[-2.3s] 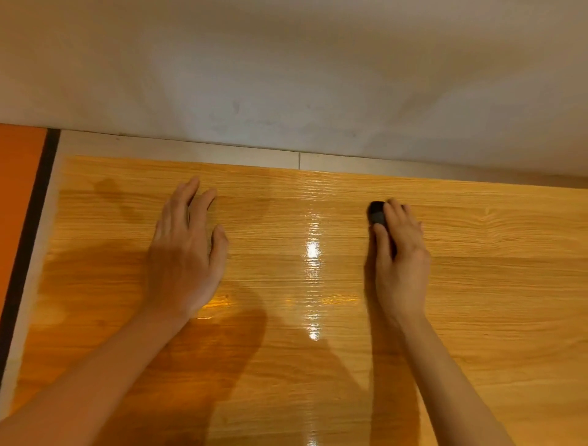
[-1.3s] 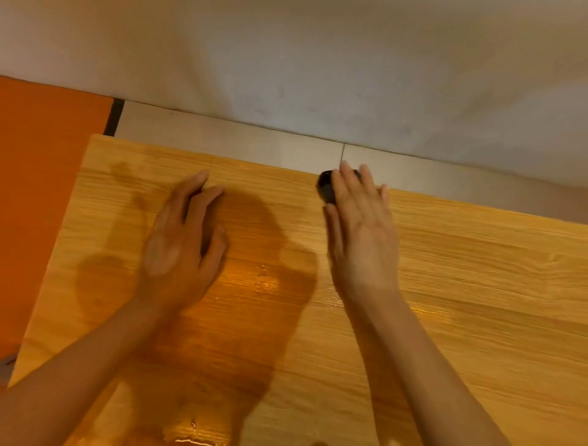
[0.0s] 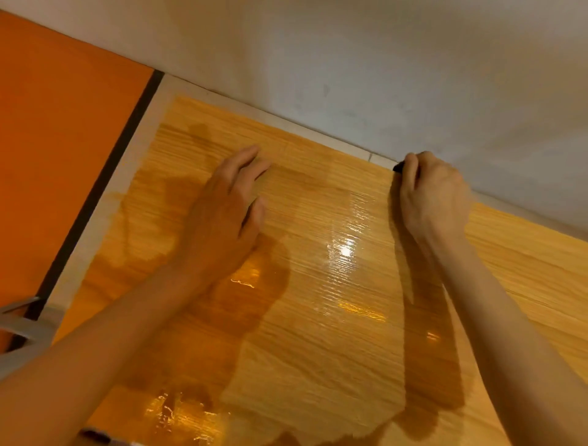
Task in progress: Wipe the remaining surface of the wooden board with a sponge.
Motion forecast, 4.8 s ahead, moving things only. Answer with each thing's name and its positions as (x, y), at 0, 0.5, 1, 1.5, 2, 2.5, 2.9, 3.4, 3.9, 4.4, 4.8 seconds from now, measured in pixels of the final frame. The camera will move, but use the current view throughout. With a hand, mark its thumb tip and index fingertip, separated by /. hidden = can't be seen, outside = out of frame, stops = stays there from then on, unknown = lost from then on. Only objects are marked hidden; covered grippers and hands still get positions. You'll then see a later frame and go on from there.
dark gray sponge: (402, 168) (324, 136) (275, 128) (284, 143) (327, 160) (335, 191) (335, 261) (196, 267) (199, 296) (189, 339) (277, 368)
left hand: (260, 195)/(260, 162) (193, 217)/(190, 182) (195, 220)/(193, 183) (193, 219)/(194, 182) (193, 218)/(193, 182) (193, 219)/(192, 181) (180, 254)/(183, 212) (172, 274)/(177, 234) stops
right hand: (418, 153)/(413, 173) (324, 134)/(327, 115) (276, 131)/(283, 109) (281, 151)/(292, 128) (324, 171)/(338, 147) (333, 206)/(348, 180) (331, 277)/(346, 244) (193, 283)/(204, 247) (194, 312)/(208, 276) (185, 359)/(194, 320) (260, 392)/(281, 353)

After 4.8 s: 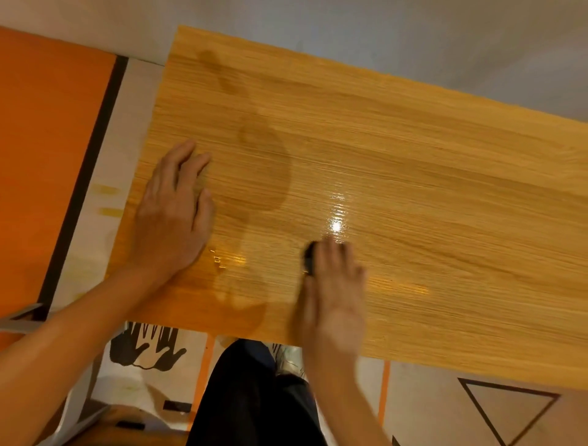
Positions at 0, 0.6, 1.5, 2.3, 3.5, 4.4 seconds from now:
dark gray sponge: (317, 259) (288, 281) (373, 317) (346, 327) (292, 326) (253, 262)
left hand: (204, 188)/(203, 155) (194, 248)/(191, 211) (192, 249)/(194, 213) (174, 255)/(178, 221) (140, 253)/(163, 224) (147, 257)/(163, 217)
right hand: (306, 284)/(318, 245) (287, 293)/(286, 264) (374, 329)/(371, 294) (346, 343)/(356, 297) (283, 344)/(309, 310) (254, 281)/(255, 243)

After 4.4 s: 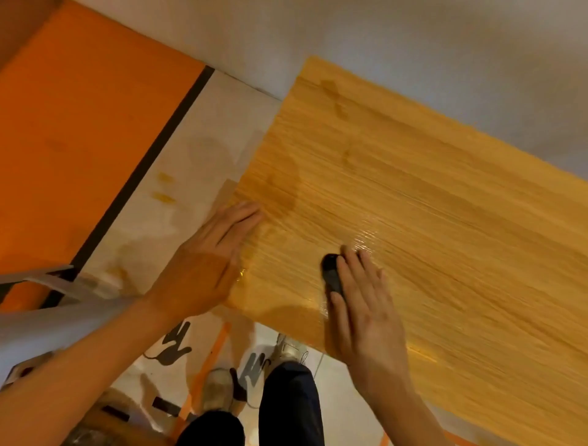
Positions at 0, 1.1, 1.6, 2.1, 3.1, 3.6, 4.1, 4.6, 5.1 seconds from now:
dark gray sponge: (335, 274) (381, 211) (358, 174) (329, 136) (352, 86) (331, 58) (363, 74) (308, 105) (279, 125)
left hand: (238, 245)/(258, 212) (286, 164)/(297, 136) (287, 163)/(298, 134) (289, 162)/(296, 133) (307, 141)/(300, 113) (302, 146)/(298, 115) (303, 140)/(299, 112) (295, 142)/(286, 100) (264, 201)/(244, 174)
right hand: (335, 293)/(338, 257) (382, 222)/(386, 196) (359, 186)/(365, 162) (327, 145)/(336, 121) (349, 92)/(355, 73) (337, 51)/(335, 59) (364, 67)/(358, 69) (314, 110)/(308, 90) (287, 130)/(275, 111)

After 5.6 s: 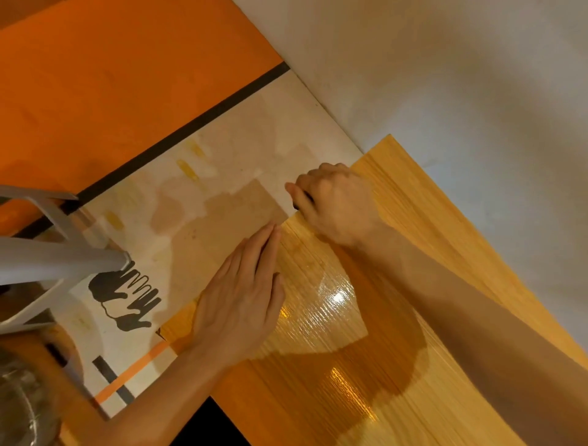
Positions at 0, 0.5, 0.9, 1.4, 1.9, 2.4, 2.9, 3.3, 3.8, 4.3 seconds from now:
dark gray sponge: (301, 200) (302, 195) (320, 190) (324, 209) (345, 250) (341, 219) (285, 213) (250, 239) (213, 287) (185, 350)
left hand: (277, 269)/(271, 226) (277, 271)/(270, 227) (233, 298)/(224, 251) (222, 305)/(213, 261) (220, 303)/(213, 260) (214, 308)/(204, 265) (170, 338)/(163, 298) (169, 337)/(163, 296) (170, 344)/(141, 303) (180, 351)/(153, 314)
right hand: (292, 179)/(307, 202) (304, 201)/(298, 183) (321, 203)/(330, 173) (323, 221)/(331, 194) (346, 262)/(361, 233) (337, 230)/(358, 199) (276, 202)/(285, 210) (250, 234)/(252, 235) (228, 298)/(213, 261) (197, 367)/(182, 326)

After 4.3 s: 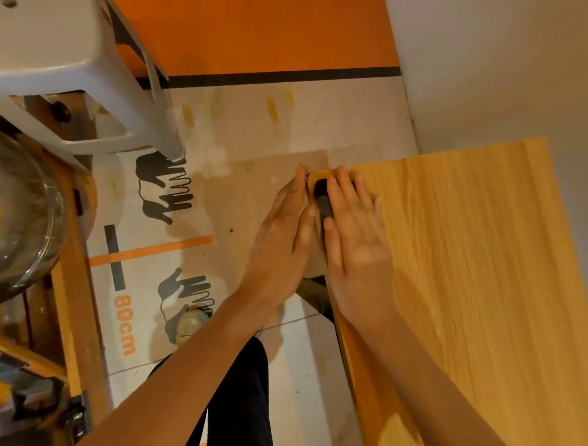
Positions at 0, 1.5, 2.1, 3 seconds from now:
dark gray sponge: (326, 201) (332, 221) (315, 232) (370, 257)
left hand: (308, 206)/(299, 164) (355, 328)/(314, 271) (353, 324)/(321, 279) (334, 280)/(352, 227)
right hand: (332, 220)/(334, 180) (330, 229)/(325, 196) (320, 247)/(310, 214) (376, 274)/(390, 240)

